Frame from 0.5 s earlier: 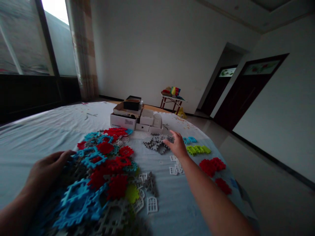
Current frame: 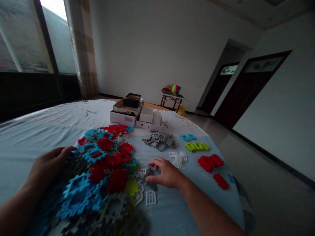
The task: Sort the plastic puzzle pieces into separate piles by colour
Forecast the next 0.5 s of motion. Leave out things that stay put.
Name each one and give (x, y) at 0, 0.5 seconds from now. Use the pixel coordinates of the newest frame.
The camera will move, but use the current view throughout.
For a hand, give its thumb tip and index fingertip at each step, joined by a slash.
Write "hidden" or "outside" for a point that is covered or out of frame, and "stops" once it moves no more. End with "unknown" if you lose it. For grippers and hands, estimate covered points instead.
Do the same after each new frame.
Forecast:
small grey puzzle piece: (151, 177) (158, 160)
right hand: (147, 183)/(148, 166) (155, 168)/(153, 159)

